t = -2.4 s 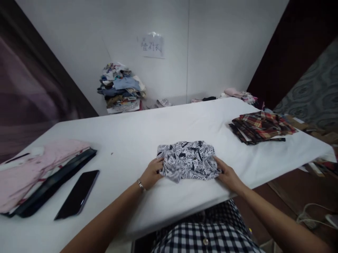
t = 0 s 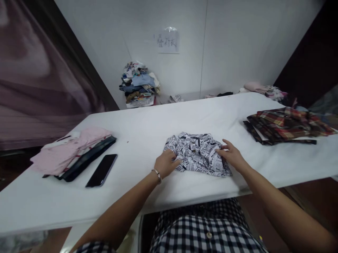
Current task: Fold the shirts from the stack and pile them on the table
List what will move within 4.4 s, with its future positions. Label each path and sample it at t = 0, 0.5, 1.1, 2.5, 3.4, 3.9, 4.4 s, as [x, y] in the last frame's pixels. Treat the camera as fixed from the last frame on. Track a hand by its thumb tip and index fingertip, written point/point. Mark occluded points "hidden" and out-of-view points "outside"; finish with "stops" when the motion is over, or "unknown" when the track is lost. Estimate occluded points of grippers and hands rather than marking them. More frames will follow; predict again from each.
black-and-white printed shirt: [197, 153] [199, 153] [195, 152] [198, 151] [193, 154] [189, 153] [216, 141]
left hand: [181, 160]/[175, 162] [182, 149]/[179, 146] [188, 167]/[189, 167] [172, 152]/[171, 157] [171, 147]/[164, 140] [175, 145]/[175, 145] [202, 133]/[198, 128]
right hand: [217, 150]/[221, 141] [217, 151]/[215, 144] [203, 169]/[198, 169] [181, 154]/[181, 152] [213, 148]/[211, 141] [214, 158]/[213, 141] [252, 137]/[252, 124]

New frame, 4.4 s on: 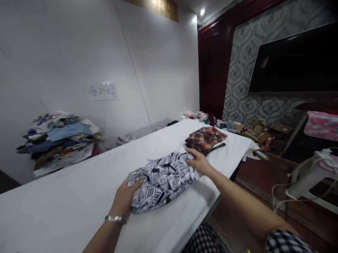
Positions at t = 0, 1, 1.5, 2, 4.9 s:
black-and-white printed shirt: [161, 180] [207, 136] [205, 138] [202, 139] hidden
left hand: [144, 179]/[142, 174] [193, 139]/[191, 139] [194, 140]/[191, 142] [194, 142]/[192, 144] unknown
right hand: [188, 162]/[184, 151] [200, 135]/[199, 130] [203, 134]/[203, 128] [207, 137]/[208, 134] unknown

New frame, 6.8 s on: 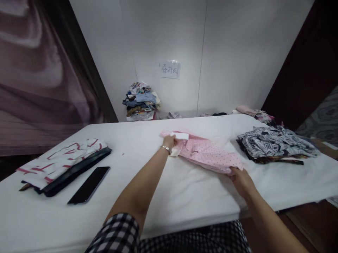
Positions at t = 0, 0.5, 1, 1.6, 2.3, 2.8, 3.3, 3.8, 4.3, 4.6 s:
pink polka-dot shirt: [206, 153] [198, 135] [185, 153] [187, 161] [181, 162] [183, 176] [179, 172] [180, 172] [189, 180] [192, 171]
left hand: [176, 133]/[176, 134] [104, 57]/[104, 54] [155, 133]/[151, 133] [188, 162]/[187, 166] [161, 144]/[163, 141] [179, 161]/[179, 160] [157, 144]/[159, 145] [148, 148]/[150, 150] [172, 144]/[170, 153] [176, 150]/[176, 141]

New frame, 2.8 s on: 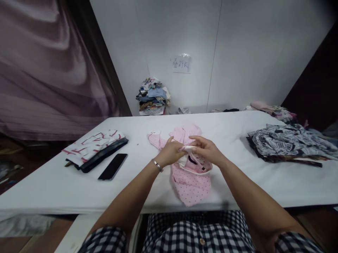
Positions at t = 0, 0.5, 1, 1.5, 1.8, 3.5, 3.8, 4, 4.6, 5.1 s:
pink polka-dot shirt: [189, 165] [186, 162] [187, 162] [195, 168] [198, 162] [179, 127] [176, 95] [191, 136] [192, 148] [191, 140]
left hand: [186, 152]/[186, 152] [167, 136]/[170, 137] [160, 139]/[162, 141] [181, 137]/[179, 144] [184, 143]/[184, 134] unknown
right hand: [193, 149]/[190, 141] [196, 166]/[195, 166] unknown

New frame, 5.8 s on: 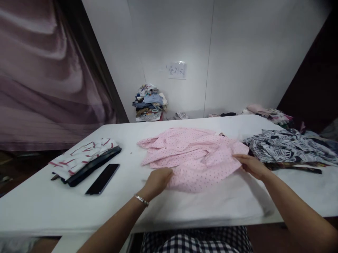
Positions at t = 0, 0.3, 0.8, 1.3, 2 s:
pink polka-dot shirt: [193, 157] [195, 161] [190, 158] [185, 160] [187, 164]
left hand: [170, 172]/[168, 178] [164, 184]/[161, 188] [161, 169]/[162, 167] [154, 180]/[149, 187] [158, 160]/[156, 156]
right hand: [238, 158]/[235, 155] [241, 172]/[240, 170] [217, 168]/[218, 154] [218, 166]/[216, 158] [195, 132]/[196, 129]

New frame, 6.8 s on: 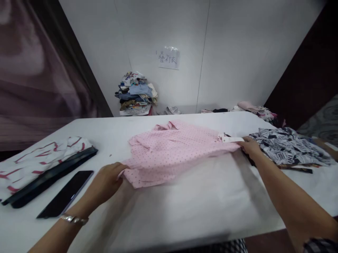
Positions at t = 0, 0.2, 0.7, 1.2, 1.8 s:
pink polka-dot shirt: [174, 151] [176, 161] [182, 159] [176, 164] [188, 173]
left hand: [123, 177]/[133, 172] [126, 185]/[135, 183] [129, 181]/[138, 170] [110, 198]/[123, 186] [143, 197]/[144, 208]

